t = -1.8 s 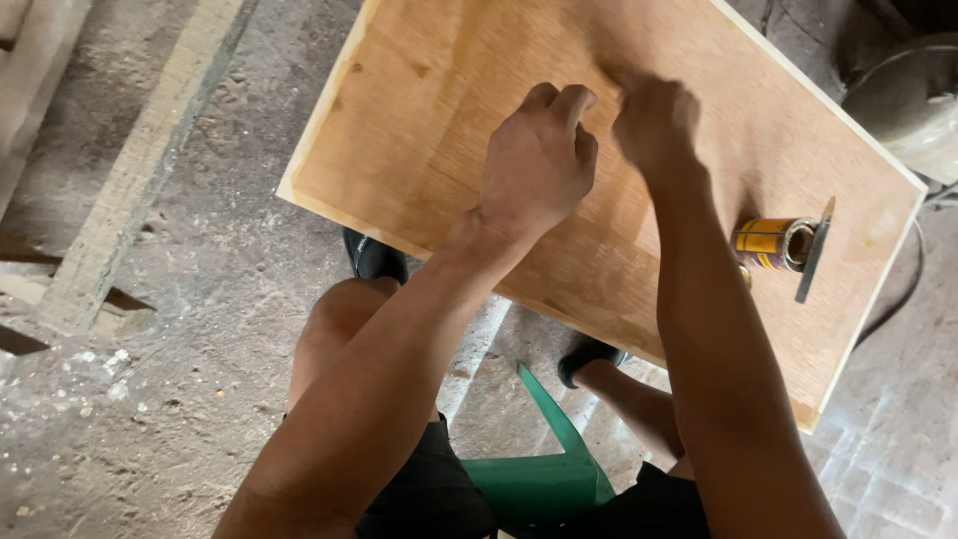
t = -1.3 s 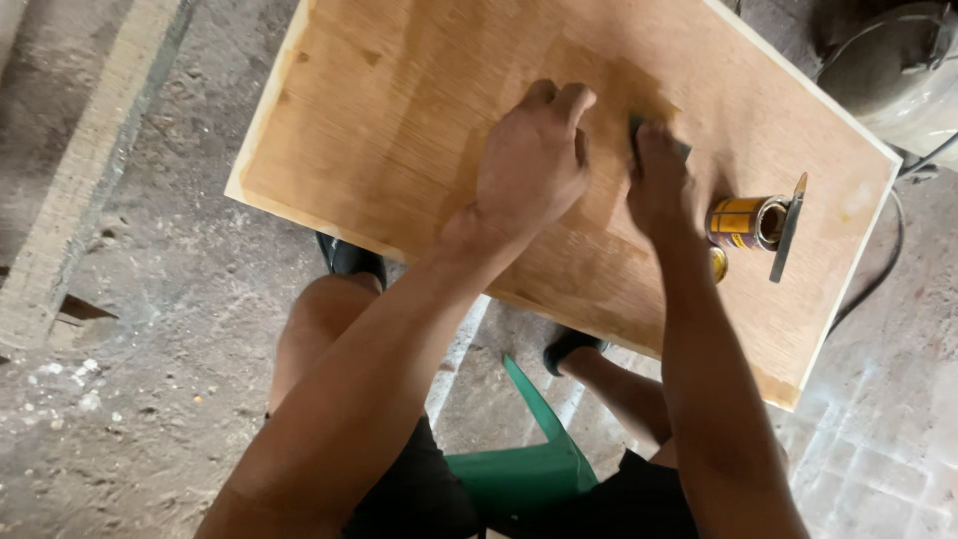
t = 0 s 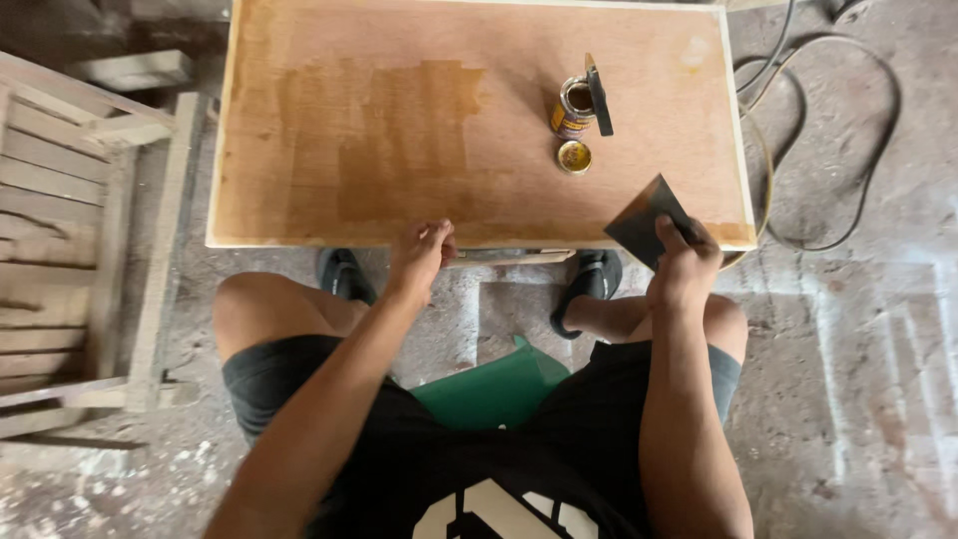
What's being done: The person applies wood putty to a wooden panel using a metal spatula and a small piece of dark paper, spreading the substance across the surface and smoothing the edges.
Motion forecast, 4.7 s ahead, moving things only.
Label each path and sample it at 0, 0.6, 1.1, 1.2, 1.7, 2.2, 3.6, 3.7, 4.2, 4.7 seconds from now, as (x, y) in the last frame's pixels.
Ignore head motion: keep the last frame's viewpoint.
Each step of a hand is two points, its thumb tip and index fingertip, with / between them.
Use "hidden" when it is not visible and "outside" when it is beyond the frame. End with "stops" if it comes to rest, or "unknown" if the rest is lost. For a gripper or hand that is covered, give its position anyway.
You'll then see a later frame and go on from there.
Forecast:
dark square scraper sheet: (651, 222) (551, 299) (556, 225) (577, 196) (565, 187) (667, 227) (585, 190) (545, 205) (463, 147) outside
yellow wood putty can: (573, 108) (573, 108) (573, 108) (573, 108) (573, 108) (573, 108) (573, 108) (573, 108) (573, 108) (537, 75)
narrow metal spatula: (599, 96) (599, 96) (599, 96) (599, 96) (599, 96) (599, 96) (599, 96) (599, 96) (599, 96) (567, 40)
green plastic chair: (491, 391) (491, 391) (491, 391) (487, 434) (457, 432) (487, 381) stops
left hand: (445, 221)/(449, 238) (352, 247)/(364, 244) (499, 401)/(489, 383) (502, 414)/(497, 384) (521, 432)/(527, 391) (460, 393)/(449, 355) (304, 183)/(238, 139) (368, 185)/(331, 128) (449, 154)/(439, 161) (284, 19)/(286, 23)
right hand: (662, 218)/(660, 219) (551, 300)/(551, 290) (556, 228)/(553, 217) (568, 204)/(566, 191) (561, 183)/(556, 171) (679, 238)/(679, 228) (595, 194)/(596, 187) (548, 204)/(548, 199) (547, 125)/(588, 92) (525, 103)/(576, 64)

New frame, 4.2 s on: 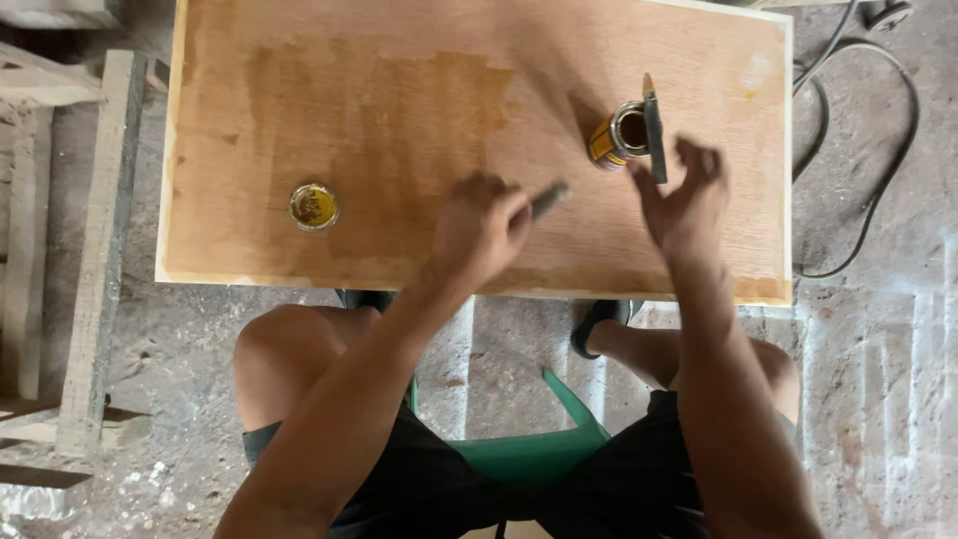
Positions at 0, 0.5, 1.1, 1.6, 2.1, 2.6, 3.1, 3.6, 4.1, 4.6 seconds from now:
dark square scraper sheet: (542, 201) (379, 45) (359, 66) (371, 94) (376, 99) (395, 89) (440, 96) (372, 53) (569, 223) (567, 103)
yellow wood putty can: (620, 136) (613, 121) (429, 149) stops
narrow metal spatula: (654, 130) (644, 84) (490, 113) (445, 132) (466, 124) (490, 116) (458, 119) (429, 131) (422, 148) (422, 148)
left hand: (525, 207)/(516, 213) (376, 73)/(376, 75) (362, 89)/(367, 93) (375, 112)/(384, 117) (383, 116)/(391, 123) (394, 119)/(403, 118) (423, 120)/(428, 125) (357, 93)/(367, 99) (554, 199)/(539, 201) (440, 171)/(421, 122)
right hand: (622, 174)/(669, 144) (593, 144)/(649, 107) (485, 151)/(510, 120) (489, 127)/(487, 127) (460, 148)/(463, 144) (554, 115)/(549, 114) (504, 145)/(495, 120) (469, 145)/(458, 123) (575, 196)/(567, 168) (578, 105)/(575, 94)

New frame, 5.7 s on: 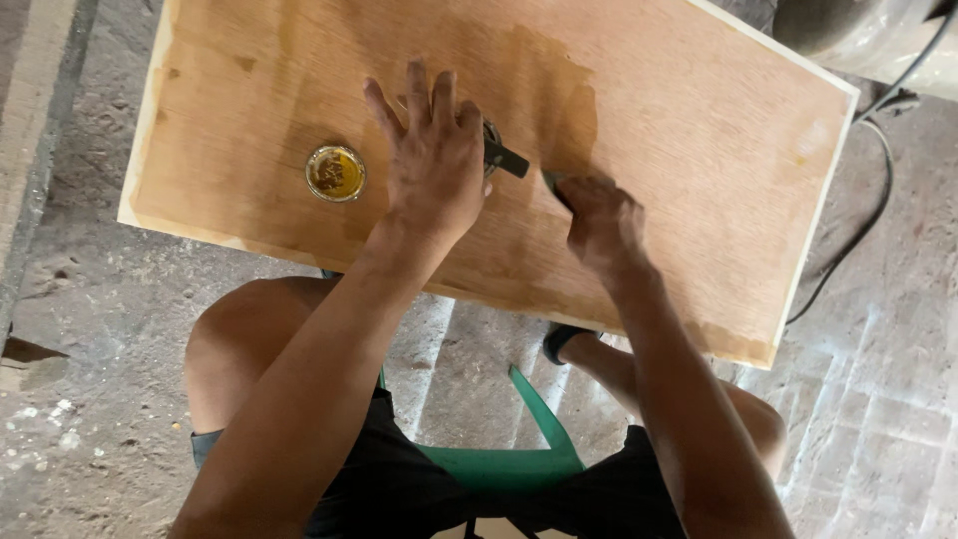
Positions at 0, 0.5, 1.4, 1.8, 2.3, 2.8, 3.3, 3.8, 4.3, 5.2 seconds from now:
dark square scraper sheet: (558, 189) (566, 301) (550, 170) (529, 289) (545, 197) (595, 111) (548, 226) (626, 213) (585, 193) (568, 317)
left hand: (485, 182)/(461, 116) (482, 161)/(461, 107) (528, 133)/(470, 43) (531, 126)/(485, 46) (529, 124)/(481, 46) (521, 139)/(476, 66) (523, 140)/(478, 71) (532, 150)/(497, 82) (531, 162)/(496, 98) (610, 232)/(613, 178)
right hand: (586, 196)/(556, 180) (566, 313)/(550, 295) (566, 175)/(543, 160) (548, 301)/(518, 280) (556, 205)/(529, 189) (599, 117)/(588, 111) (537, 235)/(529, 217) (637, 222)/(628, 212) (574, 205)/(572, 173) (562, 342)/(547, 308)

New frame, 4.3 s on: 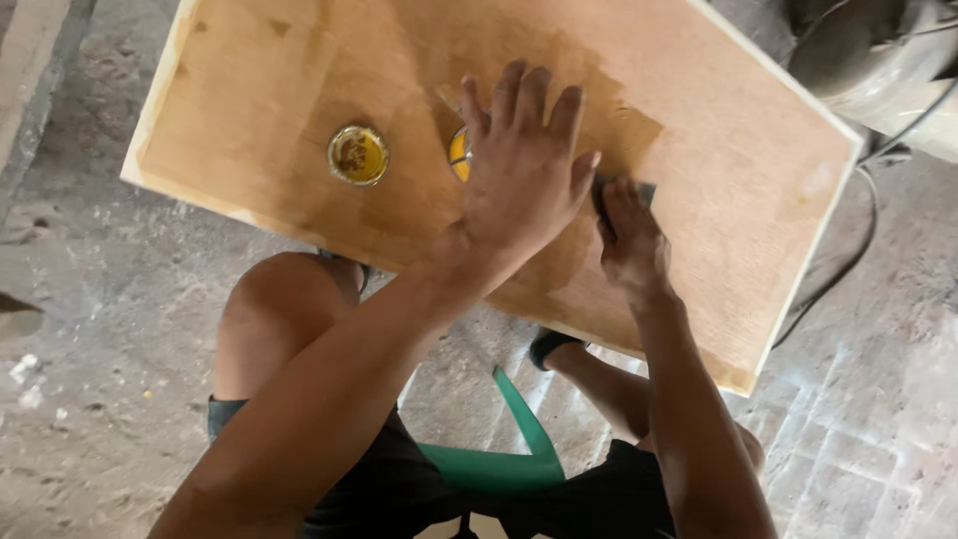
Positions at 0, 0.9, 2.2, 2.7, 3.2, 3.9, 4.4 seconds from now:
dark square scraper sheet: (621, 198) (585, 317) (582, 332) (585, 332) (604, 344) (638, 259) (625, 266)
left hand: (589, 159)/(568, 89) (650, 239)/(665, 186) unknown
right hand: (608, 208)/(611, 176) (576, 340)/(567, 305) (582, 352)/(577, 340) (590, 348)/(583, 338) (605, 358)/(608, 341) (643, 281)/(647, 255) (643, 279)/(628, 258)

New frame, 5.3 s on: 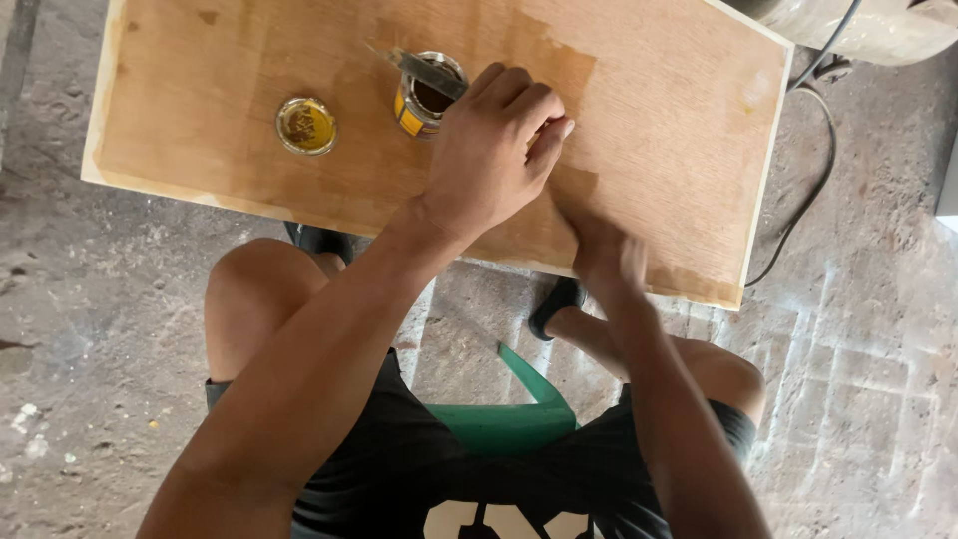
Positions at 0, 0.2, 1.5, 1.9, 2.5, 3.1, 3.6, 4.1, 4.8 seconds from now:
dark square scraper sheet: (569, 214) (579, 269) outside (409, 29) (417, 20) (457, 18) (433, 9) outside (626, 229)
narrow metal spatula: (424, 70) (424, 70) (506, 81) (456, 82) (509, 102) (532, 73) (491, 97) (480, 92) (442, 75)
left hand: (567, 124)/(549, 126) (550, 110)/(528, 116) (369, 4)/(368, 24) (398, 48)/(401, 53) (409, 45)/(407, 52) (424, 33)/(428, 38) (397, 32)/(384, 44) (372, 14)/(372, 18) (626, 203)/(615, 208)
right hand: (585, 234)/(567, 214) (584, 284)/(563, 264) (542, 95)/(541, 86) (501, 100)/(497, 97) (558, 105)/(554, 109) (581, 110)/(566, 95) (528, 142)/(524, 109) (501, 120)/(501, 91) (618, 233)/(618, 212)

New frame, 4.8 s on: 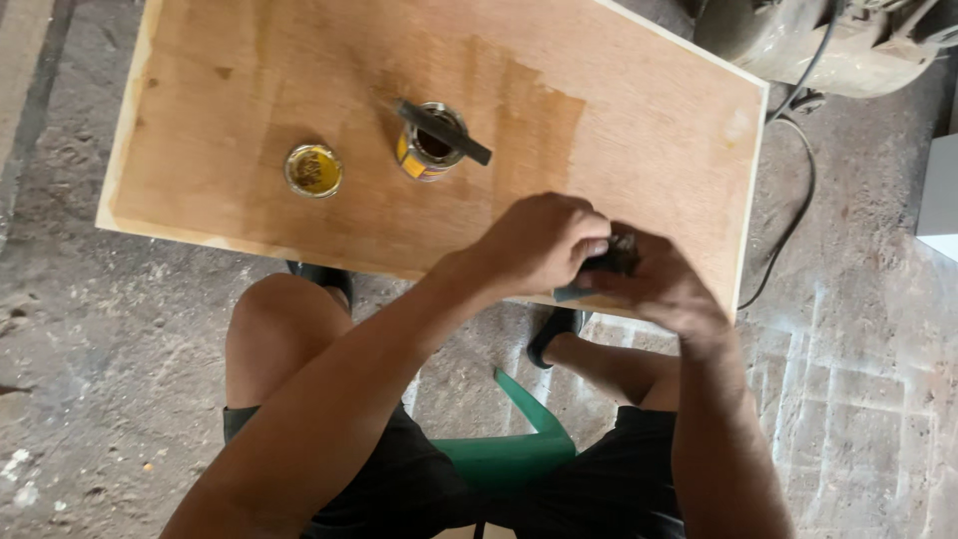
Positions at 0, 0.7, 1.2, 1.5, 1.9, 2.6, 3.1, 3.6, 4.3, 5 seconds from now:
dark square scraper sheet: (599, 265) (603, 127) (569, 205) (576, 115) (557, 250) (558, 191) (536, 156) (575, 264) (578, 130) (586, 242)
left hand: (596, 241)/(587, 245) (482, 259)/(477, 225) (485, 250)/(479, 225) (495, 251)/(487, 228) (501, 245)/(493, 226) (504, 252)/(493, 223) (495, 247)/(493, 224) (507, 259)/(489, 228) (517, 266)/(500, 239) (515, 261)/(499, 233)
right hand: (591, 269)/(591, 247) (617, 141)/(616, 125) (588, 207)/(576, 188) (591, 122)/(583, 120) (565, 249)/(540, 245) (568, 188)/(561, 185) (555, 144)/(540, 139) (563, 279)/(565, 261) (588, 147)/(583, 142) (590, 259)/(579, 239)

